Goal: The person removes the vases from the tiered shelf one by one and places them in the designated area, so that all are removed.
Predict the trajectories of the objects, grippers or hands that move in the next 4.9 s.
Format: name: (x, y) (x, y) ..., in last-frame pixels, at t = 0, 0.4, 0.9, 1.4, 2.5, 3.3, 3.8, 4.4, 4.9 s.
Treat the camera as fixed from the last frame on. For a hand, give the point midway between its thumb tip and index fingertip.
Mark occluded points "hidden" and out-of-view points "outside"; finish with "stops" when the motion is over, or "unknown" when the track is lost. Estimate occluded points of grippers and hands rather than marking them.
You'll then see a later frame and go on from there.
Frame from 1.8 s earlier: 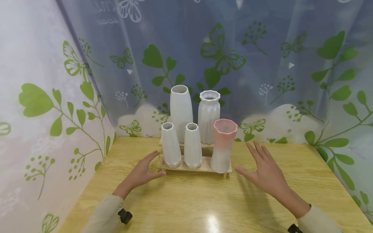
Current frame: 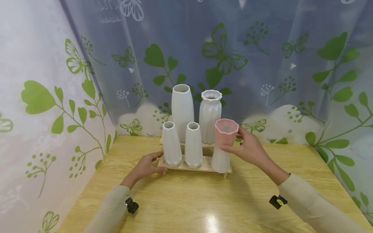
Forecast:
pink and white vase: (224, 146) (224, 146) (224, 146) (225, 148) (245, 145) (262, 142) (270, 140) (279, 140) (284, 140)
right hand: (224, 135) (221, 135) (221, 137) (222, 138) (242, 134) (259, 132) (267, 130) (275, 131) (281, 131)

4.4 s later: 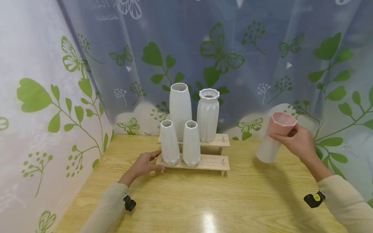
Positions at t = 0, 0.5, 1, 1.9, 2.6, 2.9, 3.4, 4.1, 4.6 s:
pink and white vase: (275, 138) (280, 138) (289, 138) (302, 138) (305, 139) stops
right hand: (272, 129) (277, 130) (286, 131) (300, 130) (305, 130) (305, 131) (303, 132) (307, 137) (303, 140)

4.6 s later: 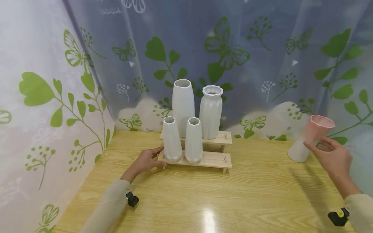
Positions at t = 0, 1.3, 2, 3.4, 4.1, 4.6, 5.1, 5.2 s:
right hand: (307, 139) (275, 133) (258, 133) (229, 133) (215, 133) (207, 135) (199, 135) (199, 135)

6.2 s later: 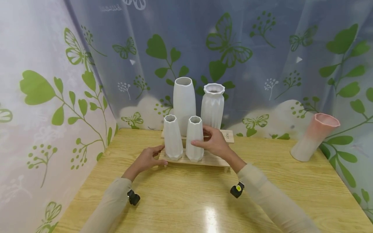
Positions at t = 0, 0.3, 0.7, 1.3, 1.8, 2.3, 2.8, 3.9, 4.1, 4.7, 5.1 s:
small white faceted vase: (195, 138) (195, 139) (195, 139) (198, 139) (210, 139) (228, 136) (244, 132) (271, 132) (273, 132) (279, 133) (282, 134)
right hand: (193, 134) (193, 134) (193, 135) (196, 135) (207, 135) (225, 131) (241, 128) (266, 127) (267, 127) (273, 127) (276, 128)

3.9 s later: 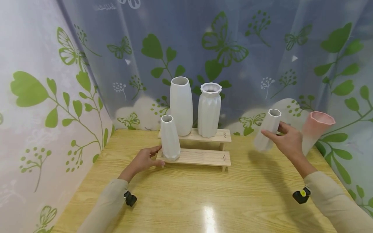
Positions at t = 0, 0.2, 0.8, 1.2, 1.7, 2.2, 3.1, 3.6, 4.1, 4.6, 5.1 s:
small white faceted vase: (268, 131) (270, 130) (275, 132) (278, 133) (280, 135) (280, 135) (284, 135) stops
right hand: (262, 126) (264, 126) (270, 126) (273, 127) (274, 129) (275, 129) (279, 131) (283, 132) (283, 135) (272, 134) (259, 132)

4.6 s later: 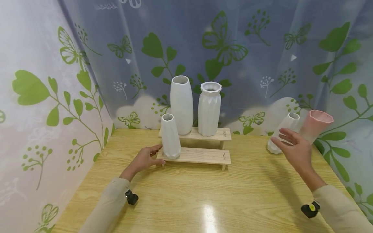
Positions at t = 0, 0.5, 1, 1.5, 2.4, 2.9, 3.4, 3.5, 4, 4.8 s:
right hand: (271, 133) (259, 131) (240, 131) (224, 132) (199, 133) (187, 133) (178, 132) (177, 131) (171, 133) (169, 134)

